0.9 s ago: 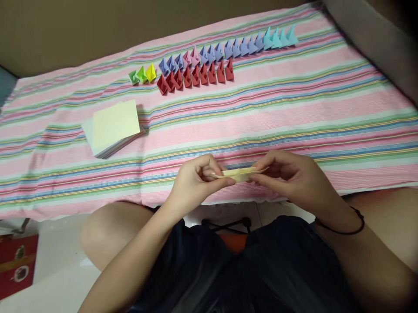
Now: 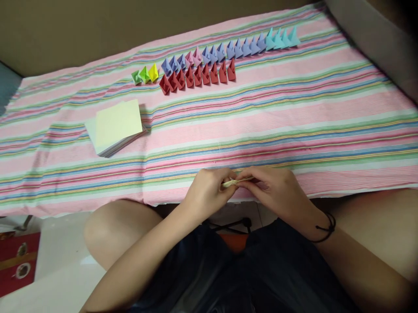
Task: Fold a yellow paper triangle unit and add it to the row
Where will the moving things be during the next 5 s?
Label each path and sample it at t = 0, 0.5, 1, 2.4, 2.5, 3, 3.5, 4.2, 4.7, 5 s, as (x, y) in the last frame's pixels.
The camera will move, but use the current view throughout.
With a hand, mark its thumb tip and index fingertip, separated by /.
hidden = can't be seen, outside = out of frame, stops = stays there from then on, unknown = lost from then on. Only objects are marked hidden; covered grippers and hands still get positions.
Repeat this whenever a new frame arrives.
small folded pale yellow origami piece: (233, 183) (241, 179) (236, 175) (238, 183) (237, 183) (238, 175) (232, 180) (228, 170) (224, 167) (219, 163)
left hand: (236, 186)/(238, 184) (237, 182)/(239, 190) (238, 181)/(238, 180) (234, 186)/(236, 186) (233, 184)/(235, 187) (230, 176)/(230, 179) (239, 186)/(239, 182) (224, 167)/(224, 178) (213, 156)/(217, 155) (208, 149)/(212, 156)
right hand: (240, 181)/(235, 182) (241, 180)/(237, 179) (248, 176)/(247, 174) (241, 183)/(238, 186) (242, 183)/(239, 185) (248, 174)/(242, 173) (254, 171)/(246, 177) (244, 166)/(242, 171) (243, 168)/(238, 168) (243, 172)/(234, 173)

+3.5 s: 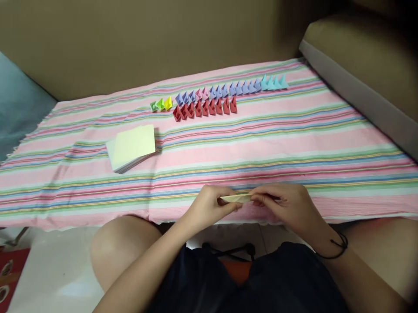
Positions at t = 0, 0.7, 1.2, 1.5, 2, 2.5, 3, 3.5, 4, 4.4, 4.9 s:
small folded pale yellow origami piece: (236, 198) (231, 193) (226, 193) (221, 190) (246, 108) (243, 106) (238, 102) (239, 103) (237, 102) stops
left hand: (242, 204)/(242, 200) (228, 186)/(228, 196) (219, 176)/(222, 174) (215, 169)/(217, 175) (202, 159)/(206, 165) (205, 162)/(210, 169) (208, 166)/(214, 172) (211, 169)/(215, 174) stops
right hand: (256, 191)/(249, 196) (247, 185)/(245, 190) (246, 187)/(241, 187) (246, 192)/(238, 192) (254, 114)/(256, 113) (247, 113)/(250, 109) (237, 110)/(240, 107) stops

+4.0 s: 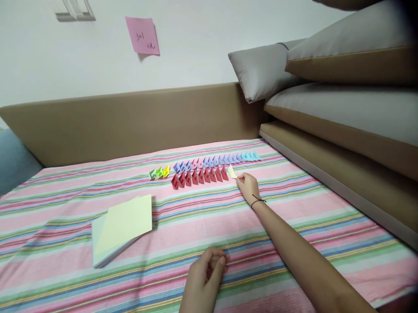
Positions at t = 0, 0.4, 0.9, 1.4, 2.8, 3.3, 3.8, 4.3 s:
left hand: (227, 255)/(229, 261) (227, 254)/(228, 261) (227, 255)/(229, 263) (227, 255)/(230, 263) (218, 253)/(222, 258) (226, 270)/(221, 267) (218, 282)/(214, 276) (208, 262)/(208, 261)
right hand: (234, 177)/(237, 173) (233, 178)/(235, 174) (232, 178)/(234, 173) (233, 177)/(235, 173) (233, 179)/(235, 174) (181, 223)/(172, 212) (150, 243)/(141, 229) unknown

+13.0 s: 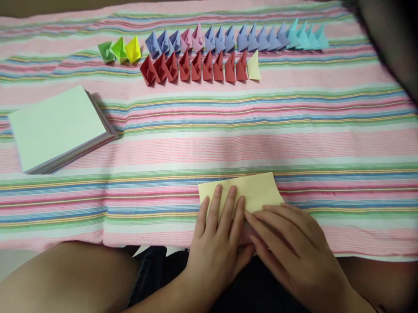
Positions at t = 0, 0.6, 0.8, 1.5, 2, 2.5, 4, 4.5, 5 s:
left hand: (255, 240)/(244, 199) (256, 239)/(244, 197) (257, 240)/(244, 197) (252, 238)/(241, 196) (236, 238)/(223, 193) (261, 260)/(242, 212) unknown
right hand: (258, 233)/(249, 215) (272, 235)/(260, 211) (293, 231)/(280, 207) (252, 233)/(243, 206) (251, 233)/(231, 215) (248, 232)/(237, 211) (245, 226)/(226, 215) (247, 230)/(228, 215) (248, 236)/(231, 214)

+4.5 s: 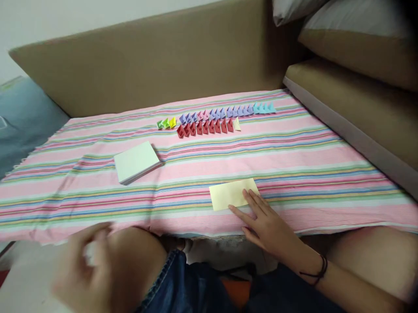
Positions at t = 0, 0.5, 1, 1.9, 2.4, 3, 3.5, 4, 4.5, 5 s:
pale yellow paper sheet: (234, 194) (235, 195) (237, 194) (237, 194) (235, 194) (233, 182) (236, 216) (236, 216) (235, 209) (236, 215)
left hand: (124, 246)/(128, 220) (243, 237)/(231, 209) (243, 235)/(233, 209) (237, 230)/(233, 209) (209, 225)/(208, 206) (230, 183)/(232, 182) (229, 192)/(232, 182) (224, 198)/(228, 206) (217, 194)/(221, 200) (225, 200)/(232, 207)
right hand: (247, 223)/(231, 207) (248, 226)/(232, 205) (250, 226)/(238, 205) (250, 227)/(240, 205) (246, 208)/(238, 202) (247, 178)/(245, 180) (237, 197)/(234, 201) (237, 202)/(239, 211) (250, 193)/(247, 190) (240, 204)/(238, 211)

